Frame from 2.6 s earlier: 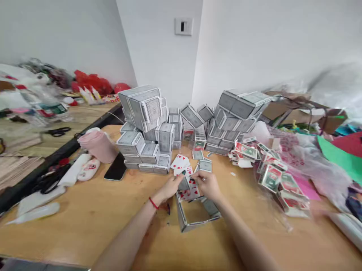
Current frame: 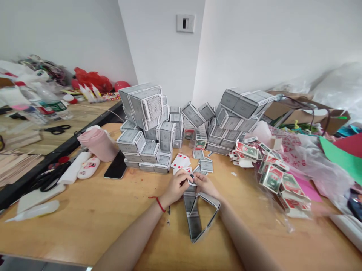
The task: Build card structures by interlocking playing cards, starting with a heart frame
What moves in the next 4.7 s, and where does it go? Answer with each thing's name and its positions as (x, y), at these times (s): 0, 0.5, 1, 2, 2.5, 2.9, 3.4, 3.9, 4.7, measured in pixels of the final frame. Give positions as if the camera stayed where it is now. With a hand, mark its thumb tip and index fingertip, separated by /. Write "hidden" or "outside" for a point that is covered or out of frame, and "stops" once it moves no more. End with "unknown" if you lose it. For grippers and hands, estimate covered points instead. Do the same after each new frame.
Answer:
interlocked playing-card frame: (199, 209) (196, 205) (194, 205) (193, 200) (190, 198) (191, 199) (192, 201) (191, 203) (190, 205)
folded playing-card piece: (206, 166) (206, 166) (206, 166) (206, 166) (205, 166) (210, 164) (203, 166) (199, 168) (198, 168)
left hand: (188, 181)/(193, 184) (189, 177)/(190, 181) (187, 174)/(189, 179) (189, 178)/(191, 172) (184, 172)/(188, 171) (184, 169)/(186, 171) (185, 169)/(189, 174) (185, 169)/(192, 177) (188, 170)/(195, 177)
right hand: (193, 177)/(194, 181) (193, 175)/(194, 179) (194, 174)/(193, 178) (213, 170)/(211, 164) (206, 172)/(208, 164) (215, 165)/(208, 163) (204, 171)/(202, 169) (200, 172)/(200, 172) (200, 173)/(200, 161)

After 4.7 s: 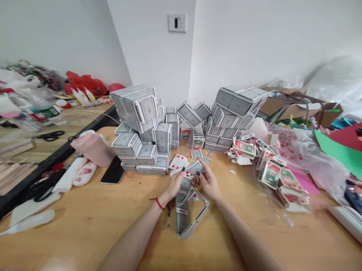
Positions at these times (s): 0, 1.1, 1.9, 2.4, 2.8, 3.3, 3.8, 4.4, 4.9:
interlocked playing-card frame: (190, 206) (188, 204) (190, 204) (191, 205) (192, 204) (191, 203) (184, 201) stops
folded playing-card piece: (196, 169) (202, 167) (196, 170) (194, 173) (193, 173) (196, 170) (190, 175) (199, 176) (206, 170)
left hand: (187, 171)/(193, 177) (184, 171)/(193, 177) (187, 172)/(194, 177) (182, 169)/(195, 178) (189, 178)/(194, 172) (186, 171)/(191, 172) (179, 170)/(183, 168) stops
right hand: (199, 173)/(198, 161) (206, 167)/(203, 167) (201, 171)/(197, 170) (196, 173)/(192, 172) (199, 173)/(195, 171) (205, 171)/(202, 167) (189, 195)/(187, 185) (204, 174)/(205, 174) (213, 169)/(214, 170)

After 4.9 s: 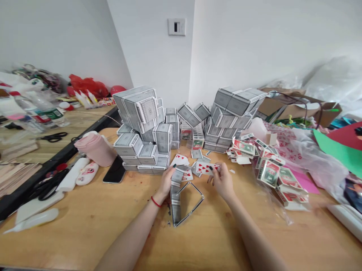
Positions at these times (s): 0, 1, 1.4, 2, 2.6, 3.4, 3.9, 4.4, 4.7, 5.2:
interlocked playing-card frame: (184, 197) (186, 197) (187, 198) (188, 196) (191, 196) (191, 198) (193, 197) (191, 198) (195, 199) (194, 199)
folded playing-card piece: (205, 169) (201, 172) (200, 172) (199, 171) (198, 173) (194, 175) (193, 172) (191, 171) (196, 170) (192, 175)
left hand: (177, 168)/(182, 168) (179, 168)/(183, 168) (180, 168)/(184, 170) (181, 170)/(185, 167) (183, 170)/(186, 169) (185, 173)/(188, 171) (186, 174)/(189, 169) (185, 172)/(187, 170) (186, 173)/(189, 171) (187, 174)/(190, 172)
right hand: (212, 168)/(214, 169) (213, 171)/(211, 170) (212, 173)/(208, 172) (215, 176)/(204, 173) (215, 179)/(202, 173) (203, 176)/(198, 175) (203, 171)/(198, 172) (198, 177)/(194, 168) (203, 169)/(195, 167) (197, 176)/(191, 169)

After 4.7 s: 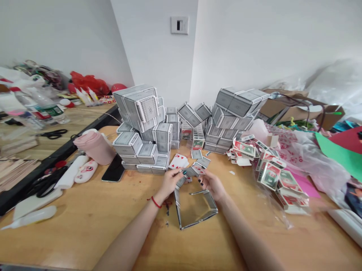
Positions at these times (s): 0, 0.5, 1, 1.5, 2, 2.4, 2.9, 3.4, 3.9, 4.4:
folded playing-card piece: (195, 170) (191, 175) (191, 174) (195, 171) (194, 170) (196, 170) (195, 171) (193, 170) (190, 176) (191, 177)
right hand: (203, 170)/(195, 168) (196, 176)/(191, 170) (197, 179)/(195, 170) (200, 169)/(202, 168) (200, 171)/(202, 168) (201, 170)/(204, 175) (202, 169)/(205, 173) (197, 175)/(198, 165) (197, 178)/(192, 174) (198, 178)/(192, 176)

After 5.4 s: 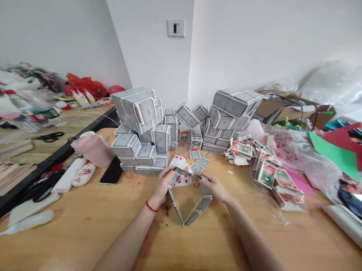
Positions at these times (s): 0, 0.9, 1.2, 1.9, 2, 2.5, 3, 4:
left hand: (176, 171)/(176, 169) (179, 175)/(183, 176) (179, 177)/(183, 178) (182, 183)/(187, 183) (182, 183)/(187, 183) (182, 183)/(187, 182) (181, 183)/(187, 183) (180, 181)/(185, 179)
right hand: (200, 178)/(194, 177) (204, 178)/(201, 174) (205, 180)/(202, 172) (205, 186)/(201, 175) (204, 187)/(200, 175) (204, 192)/(198, 179) stops

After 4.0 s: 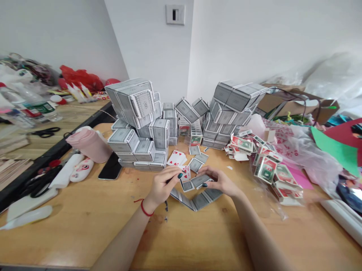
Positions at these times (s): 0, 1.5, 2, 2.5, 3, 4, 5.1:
left hand: (179, 177)/(184, 175) (177, 173)/(180, 171) (175, 171)/(177, 170) (174, 170)/(176, 170) (173, 171)/(174, 170) (181, 182)/(182, 169) (183, 182)/(181, 176)

